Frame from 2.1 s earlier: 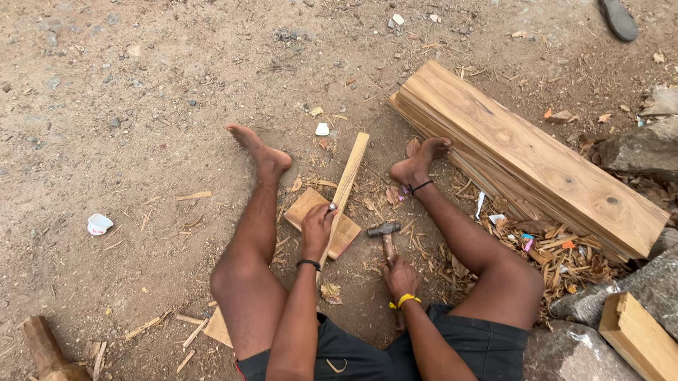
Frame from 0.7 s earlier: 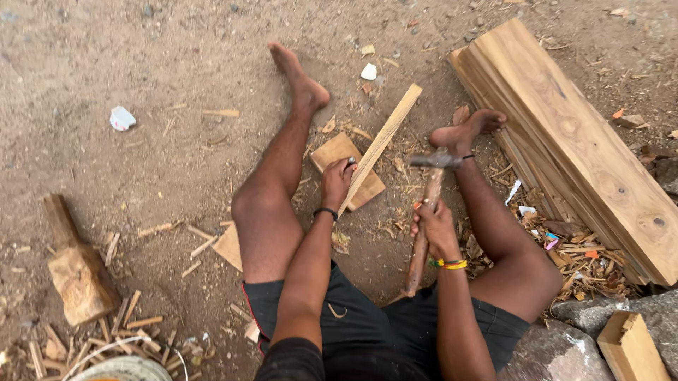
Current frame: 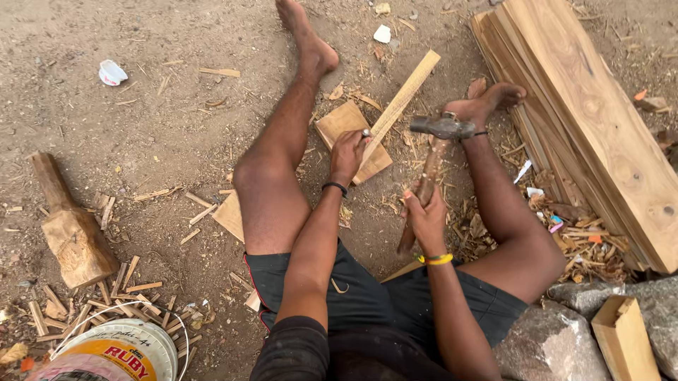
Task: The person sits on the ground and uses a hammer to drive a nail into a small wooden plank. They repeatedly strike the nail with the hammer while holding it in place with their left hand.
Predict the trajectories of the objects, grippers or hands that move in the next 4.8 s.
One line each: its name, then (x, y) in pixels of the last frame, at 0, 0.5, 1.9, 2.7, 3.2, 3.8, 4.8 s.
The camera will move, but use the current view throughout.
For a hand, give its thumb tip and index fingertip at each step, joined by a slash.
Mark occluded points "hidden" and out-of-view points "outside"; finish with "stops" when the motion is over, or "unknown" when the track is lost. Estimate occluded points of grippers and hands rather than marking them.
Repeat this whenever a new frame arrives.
wooden-handled hammer: (431, 169) (439, 177) (520, 153) (469, 154) (463, 163) (480, 164) (492, 168)
thin metal chisel or nail: (363, 135) (368, 140) (374, 141) stops
left hand: (366, 139)/(365, 135) (368, 143)/(370, 137) (374, 146)/(375, 140) stops
right hand: (406, 195)/(411, 188) (419, 202)/(420, 197) (457, 178)/(465, 172) (438, 183)/(442, 183) (433, 188)/(443, 183) (445, 190)/(450, 193) (453, 195)/(456, 195)

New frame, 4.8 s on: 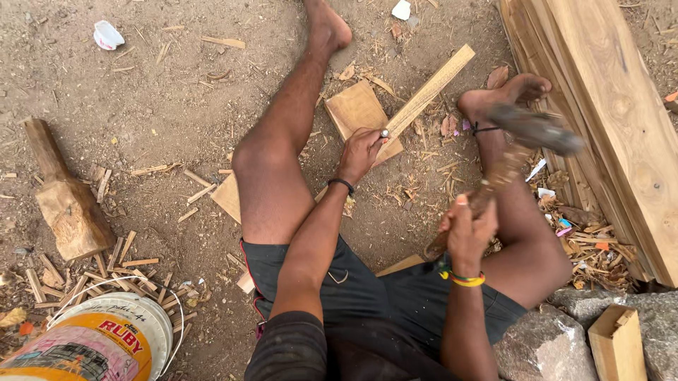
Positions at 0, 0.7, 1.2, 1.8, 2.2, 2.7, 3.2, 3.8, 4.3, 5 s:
wooden-handled hammer: (505, 171) (411, 173) (556, 189) (431, 178) (405, 186) (408, 165) (403, 171) (451, 158) (576, 196) (453, 156)
thin metal chisel or nail: (383, 135) (381, 140) (385, 144) (388, 145) (385, 139) (383, 135) (367, 123) (375, 127) (376, 127) (381, 129)
left hand: (382, 141)/(384, 133) (385, 148)/(389, 141) (385, 148)/(387, 144) (385, 148)/(389, 141) (385, 142)/(386, 134) (380, 137)/(382, 128) (370, 128)/(372, 122) (375, 130)/(377, 124) (377, 131)/(379, 124) (380, 133)/(382, 125)
right hand: (461, 197)/(464, 196) (415, 200)/(425, 192) (485, 206)/(488, 203) (425, 207)/(428, 208) (394, 202)/(394, 205) (392, 176)/(393, 183) (394, 177)/(396, 181) (426, 184)/(434, 183) (475, 192)/(490, 188) (422, 188)/(430, 187)

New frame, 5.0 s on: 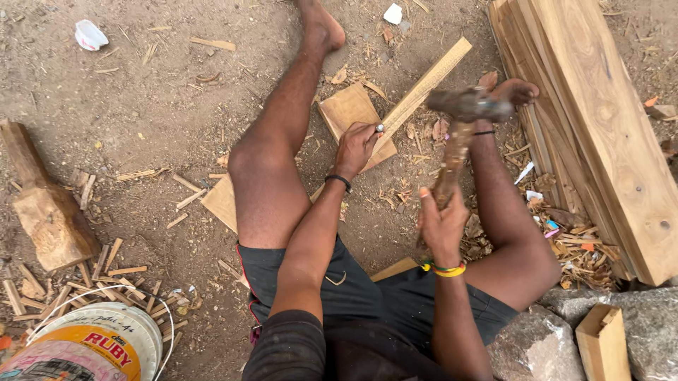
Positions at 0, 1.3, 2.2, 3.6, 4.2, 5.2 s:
wooden-handled hammer: (453, 157) (578, 175) (514, 162) (542, 169) (515, 170) (420, 178)
left hand: (378, 134)/(379, 125) (384, 140)/(386, 132) (377, 140)/(379, 133) (383, 141)/(386, 134) (383, 146)/(385, 140) (373, 133)/(374, 127)
right hand: (423, 189)/(431, 188) (487, 188)/(492, 192) (459, 192)/(466, 193) (464, 191)/(464, 195) (460, 198)/(464, 202) (405, 197)/(407, 200)

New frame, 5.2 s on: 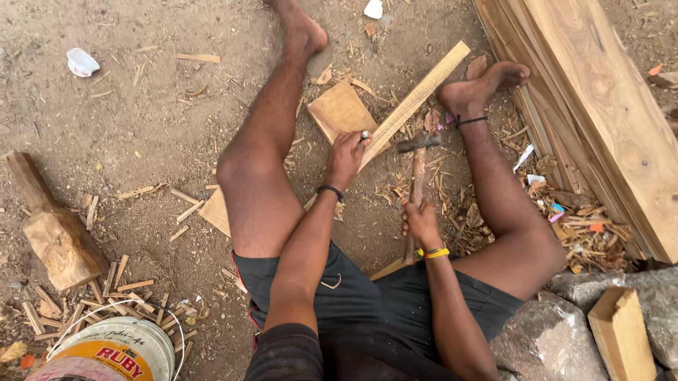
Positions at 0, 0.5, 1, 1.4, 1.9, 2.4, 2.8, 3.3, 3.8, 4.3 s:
wooden-handled hammer: (417, 184) (398, 168) (398, 172) (409, 167) (528, 157) (406, 155) (541, 160) (403, 162) (579, 197) (421, 170)
long narrow wooden strip: (402, 114) (398, 104) (391, 96) (385, 107) stops
right hand: (404, 204)/(405, 207) (387, 188)/(392, 189) (385, 189)/(390, 188) (398, 189)/(402, 187) (453, 187)/(472, 183) (411, 192)/(423, 190) (456, 190)/(476, 186) (415, 196)/(430, 194) (475, 201)/(493, 198) (424, 206)/(438, 192)

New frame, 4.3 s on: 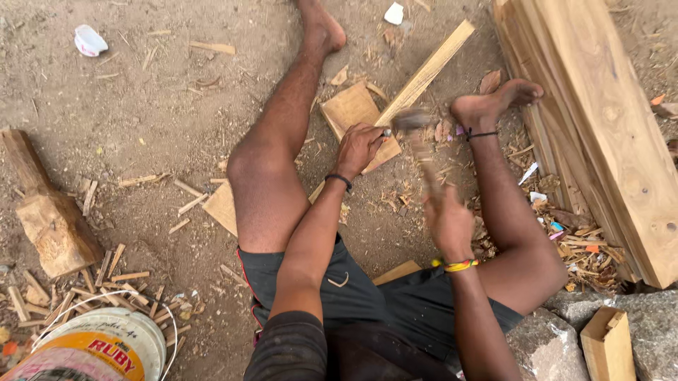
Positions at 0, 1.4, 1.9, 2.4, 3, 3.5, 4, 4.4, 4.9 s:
wooden-handled hammer: (428, 167) (445, 160) (588, 190) (438, 163) (576, 195) (445, 161) (594, 229) (425, 158) (575, 231)
thin metal chisel or nail: (385, 133) (370, 129) (380, 131) (379, 130) (386, 136) (375, 131) (373, 130) (376, 137) (376, 134)
left hand: (384, 138)/(386, 131) (371, 133)/(373, 127) (380, 136)/(383, 127) (379, 134)/(383, 127) (385, 140)/(389, 133) (374, 134)/(376, 125) (372, 135)/(375, 126) (374, 137)/(377, 128) (375, 140)/(377, 132)
right hand: (428, 202)/(444, 190) (425, 201)/(437, 204) (487, 188)/(503, 187) (422, 200)/(434, 202) (475, 192)/(488, 194) (424, 199)/(438, 206) (504, 205)/(528, 200) (417, 193)/(429, 192) (498, 210)/(518, 209)

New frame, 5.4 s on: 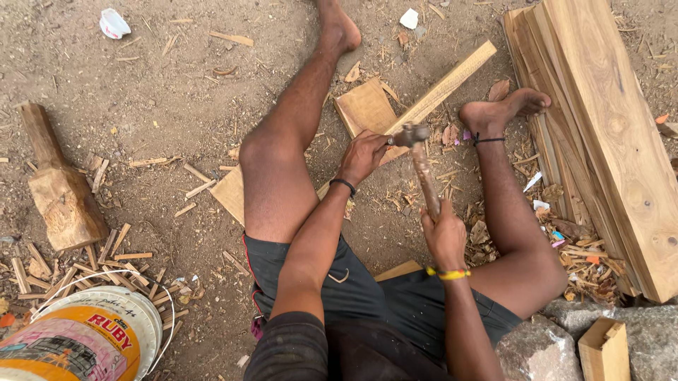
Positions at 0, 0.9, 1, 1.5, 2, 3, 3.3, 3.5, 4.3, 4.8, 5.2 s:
wooden-handled hammer: (424, 175) (456, 175) (417, 180) (410, 184) (408, 175) (468, 165) (446, 167) (458, 167) (416, 161) (578, 172) (464, 156)
thin metal chisel or nail: (387, 141) (389, 147) (389, 143) (374, 127) (374, 118) (380, 128) stops
left hand: (386, 148)/(390, 140) (385, 151)/(389, 145) (386, 150)/(391, 142) (378, 131)/(379, 125) (379, 122)/(380, 116) (382, 131)/(381, 121) (381, 131)/(382, 121) (380, 129)/(382, 121) (380, 132)/(384, 122) stops
right hand: (424, 211)/(437, 208) (434, 207)/(450, 207) (422, 213)/(440, 203) (398, 206)/(403, 209) (394, 192)/(396, 195) (433, 216)/(442, 215) (414, 223)/(428, 221) (424, 220)/(438, 222) (414, 208)/(429, 203) (470, 207)/(492, 207) (434, 201)/(456, 198)

